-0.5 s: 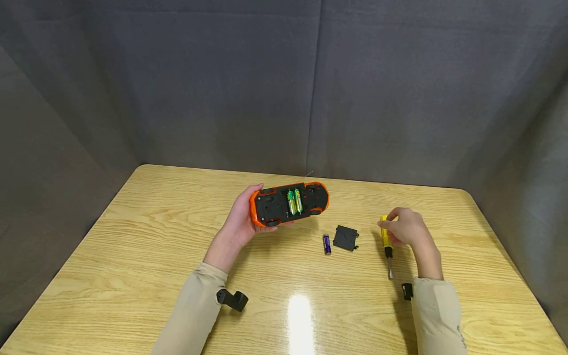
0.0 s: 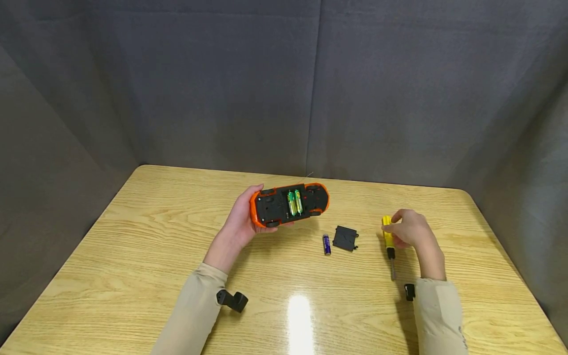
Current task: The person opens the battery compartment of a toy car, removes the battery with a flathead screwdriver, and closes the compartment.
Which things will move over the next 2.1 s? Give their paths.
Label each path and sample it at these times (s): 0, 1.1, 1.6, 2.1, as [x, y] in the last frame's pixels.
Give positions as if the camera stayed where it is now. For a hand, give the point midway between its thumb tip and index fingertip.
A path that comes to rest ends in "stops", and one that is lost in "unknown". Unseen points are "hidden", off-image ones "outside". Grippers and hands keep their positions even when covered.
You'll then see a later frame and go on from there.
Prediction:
yellow flathead screwdriver: [390, 244] [388, 243] [383, 223] [386, 201]
right hand: [384, 224] [380, 233] [378, 214] [384, 195]

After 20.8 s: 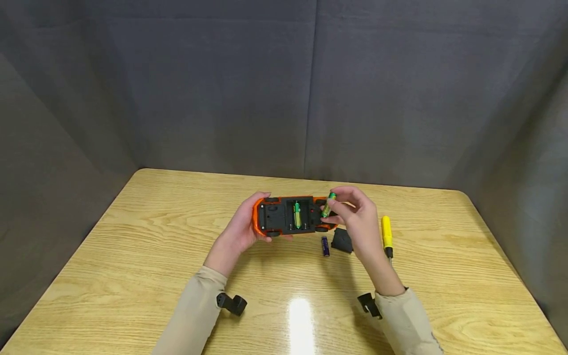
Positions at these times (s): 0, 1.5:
orange toy car: [295, 215] [280, 202]
green and gold battery: [328, 205] [320, 222]
left hand: [278, 198] [262, 189]
right hand: [328, 196] [319, 212]

